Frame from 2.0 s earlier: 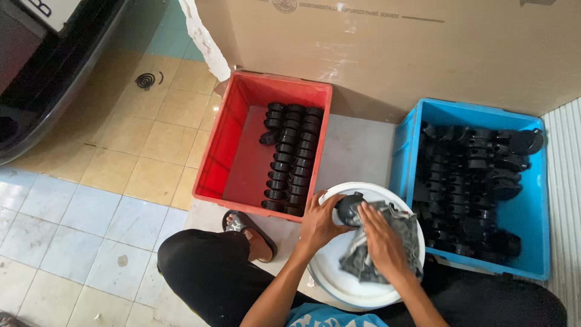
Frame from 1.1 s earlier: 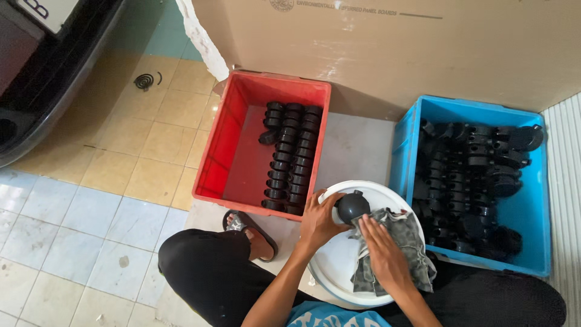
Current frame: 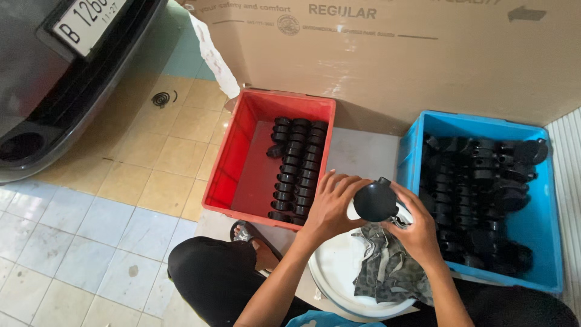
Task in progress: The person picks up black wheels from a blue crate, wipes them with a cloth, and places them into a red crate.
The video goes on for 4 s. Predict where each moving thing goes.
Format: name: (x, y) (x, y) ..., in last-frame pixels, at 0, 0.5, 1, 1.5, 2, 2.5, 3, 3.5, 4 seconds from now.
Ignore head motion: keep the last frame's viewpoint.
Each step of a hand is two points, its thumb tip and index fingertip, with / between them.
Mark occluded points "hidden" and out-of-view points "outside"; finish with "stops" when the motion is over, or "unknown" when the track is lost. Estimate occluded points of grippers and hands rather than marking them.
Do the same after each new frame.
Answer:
black round plastic wheel: (375, 202) (375, 202) (376, 208) (375, 201) (351, 211) (353, 219) stops
grey patterned cloth: (390, 266) (390, 266) (390, 266) (390, 266) (390, 266) (388, 253) (388, 244) stops
left hand: (365, 221)/(371, 180) (370, 218)/(373, 180) (379, 236)/(371, 183) (370, 219)/(364, 179) (352, 229)/(344, 189) (353, 236)/(347, 197) (357, 239)/(351, 205) stops
right hand: (380, 221)/(391, 185) (381, 220)/(389, 186) (374, 231)/(388, 182) (364, 221)/(396, 185) (382, 216)/(384, 207) (380, 233)/(376, 216) (366, 234)/(358, 216) (362, 241)/(348, 223) (359, 239)/(349, 223)

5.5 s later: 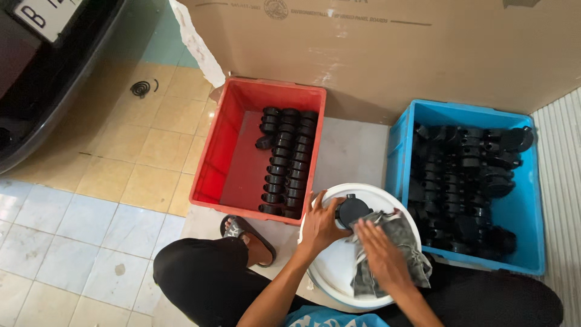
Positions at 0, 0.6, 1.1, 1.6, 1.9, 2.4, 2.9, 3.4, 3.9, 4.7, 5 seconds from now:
black round plastic wheel: (352, 213) (347, 213) (351, 211) (352, 210) (355, 211) (355, 207) (348, 180) (312, 154) (309, 150) (263, 159) (272, 162)
grey patterned cloth: (390, 253) (383, 236) (386, 242) (384, 249) (387, 252) (384, 253) (383, 245) stops
left hand: (352, 232)/(343, 199) (350, 234)/(344, 200) (355, 234)/(344, 200) (345, 225)/(344, 199) (355, 235)/(345, 199) (355, 226)/(345, 193) (348, 207)/(337, 162) (306, 169)/(301, 153) (306, 176)/(296, 144) (264, 168)/(270, 147) (252, 170)/(285, 150)
right hand: (381, 245)/(356, 226) (359, 223)/(348, 205) (372, 229)/(362, 211) (359, 238)/(349, 219) (370, 241)/(361, 222) (370, 240)/(368, 219) (355, 203)/(362, 162) (324, 154)/(326, 160) (306, 157)/(323, 150) (273, 194)/(284, 152) (279, 177)/(287, 148)

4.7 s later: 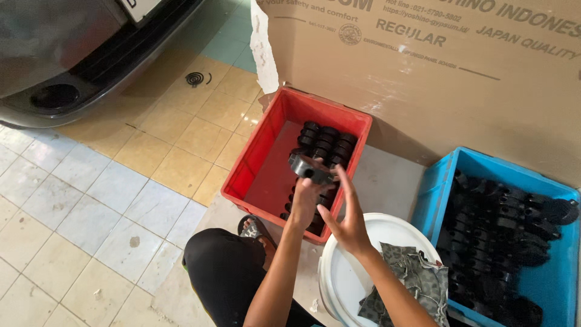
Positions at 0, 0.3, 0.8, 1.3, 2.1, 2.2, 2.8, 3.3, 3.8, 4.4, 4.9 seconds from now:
black round plastic wheel: (310, 169) (318, 174) (326, 179) (330, 171) (290, 181) (293, 178) (301, 159) stops
left hand: (311, 178)/(318, 159) (297, 177)/(331, 165) (305, 175)/(341, 184) (340, 197)/(314, 155) (299, 178)/(281, 174) (299, 175)/(281, 175) (302, 160)/(287, 167) (303, 157)/(291, 157) (305, 158)/(297, 156) (307, 160)/(292, 155) (307, 159)/(296, 160)
right hand: (319, 205)/(338, 167) (326, 190)/(336, 164) (324, 191)/(324, 170) (323, 182)/(337, 163) (301, 187)/(301, 178) (299, 185)/(301, 175) (302, 178)/(305, 171) (300, 177)/(301, 169) (303, 176)/(303, 167) (305, 171)/(302, 157) (307, 174)/(302, 158)

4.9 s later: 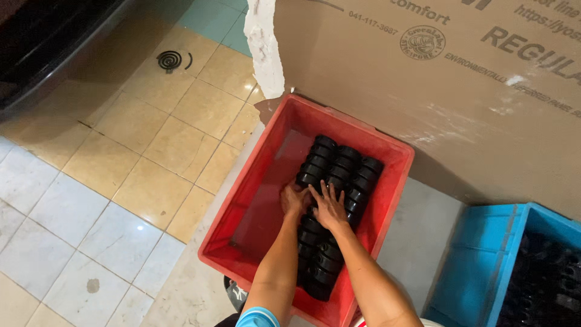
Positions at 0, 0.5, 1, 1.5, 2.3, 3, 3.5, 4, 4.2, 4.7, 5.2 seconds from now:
left hand: (316, 185)/(301, 184) (305, 187)/(285, 183) (357, 196)/(348, 176) (528, 314)/(564, 301) outside outside outside/(565, 325) outside outside outside outside/(479, 320)
right hand: (314, 208)/(310, 186) (317, 209)/(314, 185) (403, 231)/(405, 202) outside outside outside outside outside outside outside outside

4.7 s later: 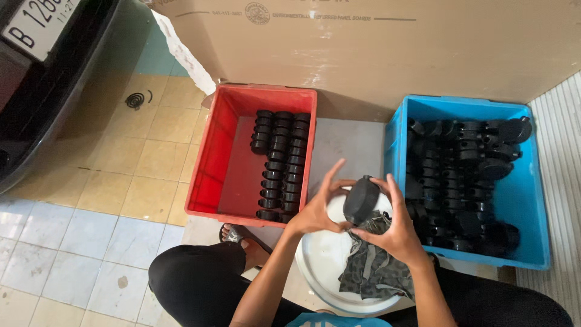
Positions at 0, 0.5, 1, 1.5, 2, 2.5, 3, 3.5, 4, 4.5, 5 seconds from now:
grey patterned cloth: (377, 262) (377, 262) (377, 262) (377, 262) (386, 259) (385, 255) (381, 249) (376, 238) stops
black round plastic wheel: (361, 201) (327, 187) (354, 188) (355, 194) (339, 216) (343, 216) (343, 215) (340, 213) stops
left hand: (351, 229)/(342, 158) (304, 201)/(336, 159) (349, 216)/(326, 155) (354, 220)/(338, 168) (343, 238)/(333, 199) (345, 241)/(333, 202) (345, 239)/(336, 202) (343, 239)/(335, 201) stops
right hand: (355, 230)/(392, 173) (387, 211)/(408, 170) (366, 222)/(385, 175) (361, 221)/(376, 180) (352, 248)/(357, 228) (373, 245)/(364, 227) (359, 238)/(352, 219) (366, 220)/(364, 209) (353, 238)/(347, 215) (359, 235)/(338, 215) (350, 235)/(331, 217)

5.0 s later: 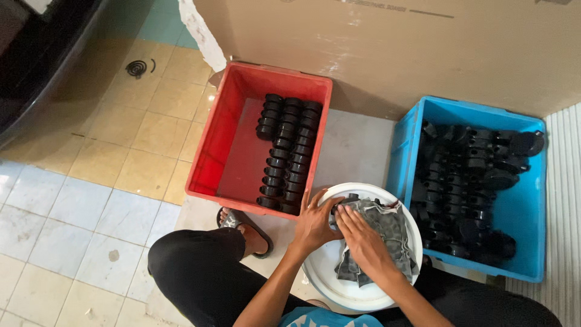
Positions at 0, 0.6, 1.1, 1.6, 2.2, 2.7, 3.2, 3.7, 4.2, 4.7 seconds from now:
grey patterned cloth: (376, 242) (377, 241) (384, 253) (382, 246) (379, 241) (381, 259) (375, 237) (378, 259) stops
black round plastic wheel: (345, 212) (346, 212) (351, 211) (350, 212) (349, 212) (352, 211) (349, 210) (352, 210) (316, 184) (319, 186)
left hand: (346, 232)/(342, 199) (346, 231)/(342, 198) (346, 235)/(342, 197) (347, 235)/(342, 197) (347, 235)/(342, 197) (349, 232)/(343, 196) (342, 232)/(342, 196) (347, 231)/(340, 195) (297, 199)/(329, 181) (295, 199)/(337, 190)
right hand: (353, 233)/(336, 213) (351, 231)/(336, 211) (373, 245)/(352, 223) (370, 229)/(360, 208) (367, 225)/(357, 202) (371, 250)/(349, 226) (357, 218)/(352, 197) (374, 251)/(356, 232) (368, 249)/(366, 225) (369, 250)/(365, 228)

